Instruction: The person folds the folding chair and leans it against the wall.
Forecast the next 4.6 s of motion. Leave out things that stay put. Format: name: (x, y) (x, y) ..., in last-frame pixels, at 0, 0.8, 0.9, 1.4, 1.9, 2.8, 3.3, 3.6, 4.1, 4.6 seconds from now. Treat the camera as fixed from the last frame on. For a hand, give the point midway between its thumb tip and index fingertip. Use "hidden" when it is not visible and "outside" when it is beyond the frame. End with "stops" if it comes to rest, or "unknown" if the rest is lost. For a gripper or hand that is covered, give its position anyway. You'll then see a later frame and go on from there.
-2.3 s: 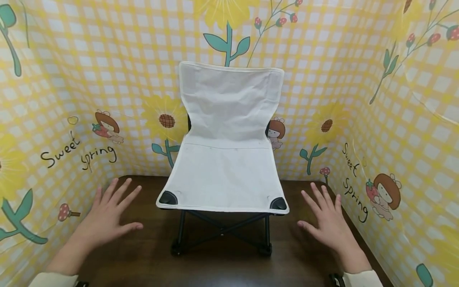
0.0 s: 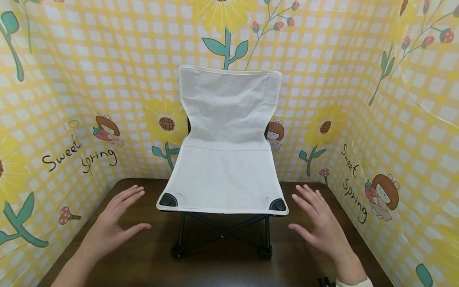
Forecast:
left hand: (140, 209) (153, 213) (154, 212) (162, 212) (168, 213) (166, 211) (167, 210) (167, 210) (169, 207) (171, 204)
right hand: (283, 210) (273, 212) (272, 212) (267, 214) (264, 213) (265, 211) (266, 209) (264, 209) (263, 207) (261, 206)

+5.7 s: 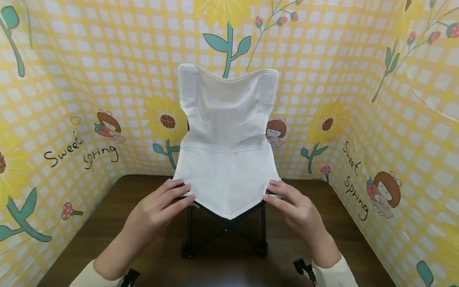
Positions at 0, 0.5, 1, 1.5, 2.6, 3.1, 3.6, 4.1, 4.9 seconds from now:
left hand: (181, 196) (183, 193) (183, 190) (187, 186) (190, 183) (191, 181) (193, 179) (195, 177) (201, 176)
right hand: (263, 197) (259, 194) (255, 190) (251, 187) (251, 184) (246, 183) (242, 182) (240, 181) (238, 178)

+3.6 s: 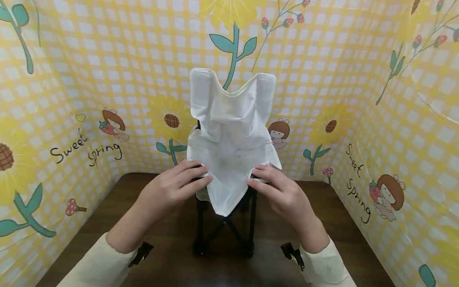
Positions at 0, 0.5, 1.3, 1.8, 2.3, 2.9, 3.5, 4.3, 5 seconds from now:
left hand: (198, 177) (200, 176) (206, 175) (211, 173) (214, 171) (217, 168) stops
right hand: (246, 182) (245, 180) (243, 178) (240, 176) (238, 172) (236, 170) (233, 168) stops

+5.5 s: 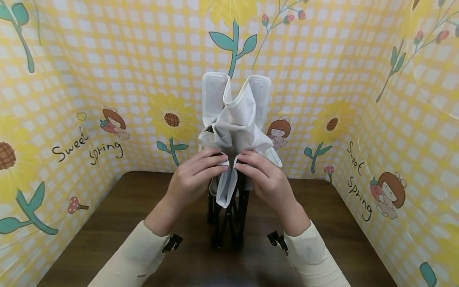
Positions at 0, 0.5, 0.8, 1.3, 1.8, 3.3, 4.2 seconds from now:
left hand: (215, 165) (214, 171) (215, 172) (209, 168) (199, 169) (198, 206) (201, 211)
right hand: (232, 167) (232, 170) (233, 172) (241, 172) (250, 174) (263, 190) (245, 207)

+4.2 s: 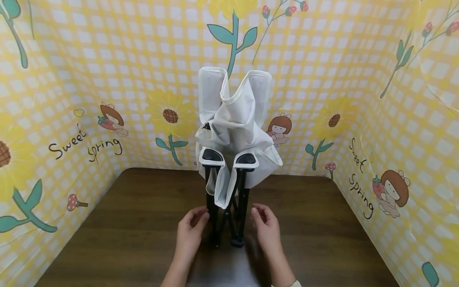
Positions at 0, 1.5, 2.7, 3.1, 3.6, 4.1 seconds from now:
left hand: (200, 209) (208, 210) (211, 208) (211, 204) stops
right hand: (245, 205) (236, 210) (234, 209) (233, 205) (233, 203) (233, 200)

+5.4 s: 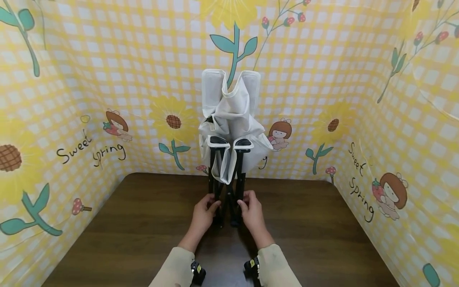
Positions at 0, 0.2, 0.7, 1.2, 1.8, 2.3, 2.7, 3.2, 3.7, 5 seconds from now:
white folding chair with black frame: (232, 143) (232, 143) (233, 141) (233, 140) (233, 139) (232, 138) (232, 137) (232, 136) (232, 135) (232, 132)
left hand: (212, 199) (212, 198) (213, 196) (213, 194) (213, 192) (213, 191) (213, 189) (213, 188) (213, 186) (213, 181)
right hand: (233, 196) (233, 196) (233, 194) (233, 192) (233, 190) (233, 189) (232, 188) (232, 187) (232, 186) (232, 182)

